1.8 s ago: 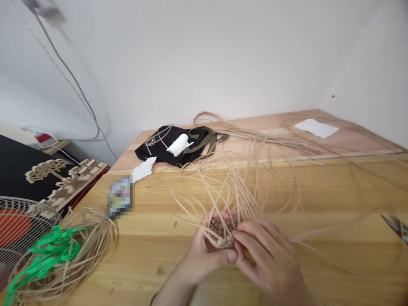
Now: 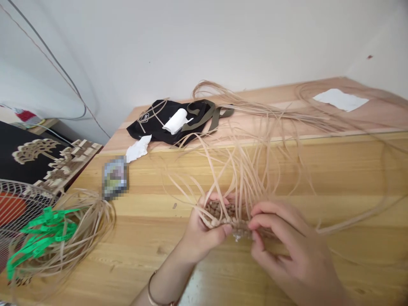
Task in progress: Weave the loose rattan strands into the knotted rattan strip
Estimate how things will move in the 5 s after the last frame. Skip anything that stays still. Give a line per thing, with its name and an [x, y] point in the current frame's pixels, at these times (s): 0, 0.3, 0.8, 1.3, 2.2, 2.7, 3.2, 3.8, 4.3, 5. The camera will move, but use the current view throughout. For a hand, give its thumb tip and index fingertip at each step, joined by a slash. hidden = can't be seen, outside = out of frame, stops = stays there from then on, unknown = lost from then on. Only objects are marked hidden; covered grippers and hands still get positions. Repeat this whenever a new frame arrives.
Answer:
left hand: [236, 230]/[228, 207] [233, 230]/[226, 205] [235, 238]/[228, 206] [236, 242]/[230, 209] [234, 236]/[229, 205] [235, 237]/[229, 205] [245, 242]/[237, 209] [249, 250]/[241, 219] [251, 245]/[241, 221] [246, 243]/[238, 224]
right hand: [261, 227]/[251, 230] [262, 224]/[251, 225] [259, 227]/[250, 232] [257, 229]/[246, 233] [260, 228]/[245, 224] [254, 229]/[242, 224] [249, 229]/[240, 231] [259, 229]/[249, 231] [259, 234]/[257, 240] [259, 233]/[255, 241]

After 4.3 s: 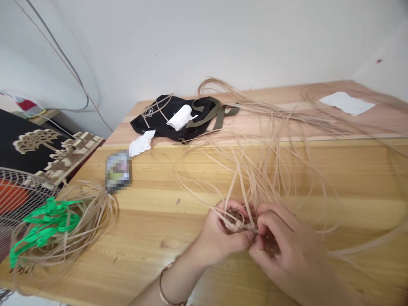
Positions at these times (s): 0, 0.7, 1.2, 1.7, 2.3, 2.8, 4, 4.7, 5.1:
knotted rattan piece with loose strands: [247, 226] [245, 225] [252, 232] [253, 233] [255, 234] [260, 233] stops
left hand: [257, 243]/[247, 218] [252, 240]/[244, 221] [256, 243]/[244, 223] [258, 245]/[246, 226] [256, 254]/[249, 236] [249, 238]/[242, 223] [250, 254]/[251, 227] [249, 252]/[251, 234] [251, 247]/[250, 231]
right hand: [264, 232]/[263, 238] [264, 231]/[260, 238] [267, 237]/[269, 241] [267, 238]/[265, 243] [265, 242]/[254, 230] [255, 214]/[254, 224] [267, 237]/[265, 233] [281, 237]/[257, 241] [278, 235]/[253, 231]

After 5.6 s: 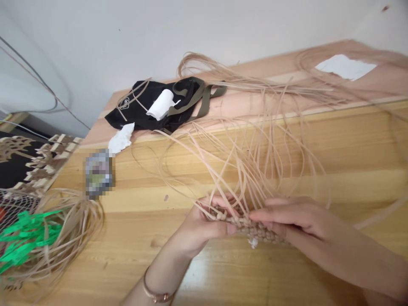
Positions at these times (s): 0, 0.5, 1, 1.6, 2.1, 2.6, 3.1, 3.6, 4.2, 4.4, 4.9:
knotted rattan piece with loose strands: [249, 227] [248, 225] [247, 224] [253, 226] [256, 225] [256, 224] [255, 221] [257, 222] [263, 228] [267, 235] [270, 235]
left hand: [243, 233]/[237, 220] [243, 233]/[236, 218] [244, 247]/[237, 204] [244, 233]/[235, 207] [243, 232]/[236, 210] [237, 223]/[230, 206] [235, 215]/[226, 202] [236, 218]/[227, 205] [227, 227]/[234, 206] [227, 236]/[239, 214] [227, 235]/[240, 216]
right hand: [264, 219]/[238, 221] [264, 217]/[248, 219] [250, 217]/[244, 222] [254, 205]/[247, 213] [256, 223]/[248, 220] [257, 209]/[250, 220] [266, 207]/[246, 212] [274, 212]/[243, 211] [278, 193]/[262, 196] [277, 190]/[261, 193] [285, 177]/[283, 182]

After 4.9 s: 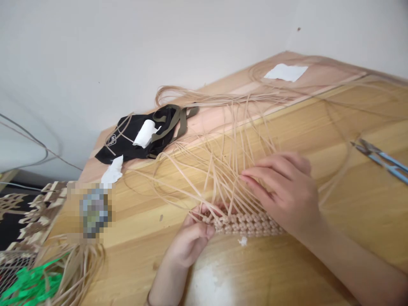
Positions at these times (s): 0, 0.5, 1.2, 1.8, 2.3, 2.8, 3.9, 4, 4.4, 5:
knotted rattan piece with loose strands: [244, 224] [243, 226] [249, 229] [257, 250] [250, 248] [248, 247] [254, 266] [254, 265] [248, 274] [244, 276]
left hand: [213, 235]/[221, 216] [190, 224]/[174, 214] [214, 219]/[215, 213] [234, 230]/[234, 232] [242, 250]/[230, 228] [242, 256]/[230, 228] [226, 278]/[233, 276] [226, 280]/[230, 278] [227, 274]/[218, 268] [223, 278]/[216, 260]
right hand: [243, 173]/[244, 177] [241, 179]/[239, 184] [242, 204]/[235, 212] [223, 198]/[226, 203] [212, 198]/[216, 202] [220, 188]/[220, 192] [226, 205]/[225, 211] [227, 205]/[225, 210] [222, 244]/[217, 247] [219, 265]/[211, 236]

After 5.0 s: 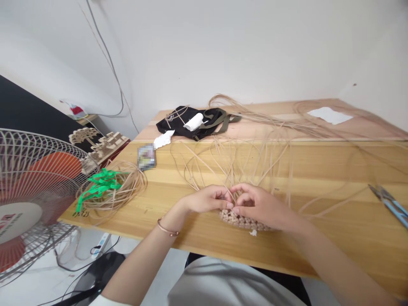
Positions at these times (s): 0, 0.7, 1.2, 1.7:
knotted rattan piece with loose strands: [248, 219] [251, 220] [246, 211] [250, 209]
left hand: [237, 207]/[230, 208] [234, 205]/[228, 203] [232, 194]/[225, 196] [233, 193]/[225, 194]
right hand: [232, 209]/[229, 195] [235, 206]/[230, 207] [249, 200]/[241, 205] [231, 193]/[232, 196]

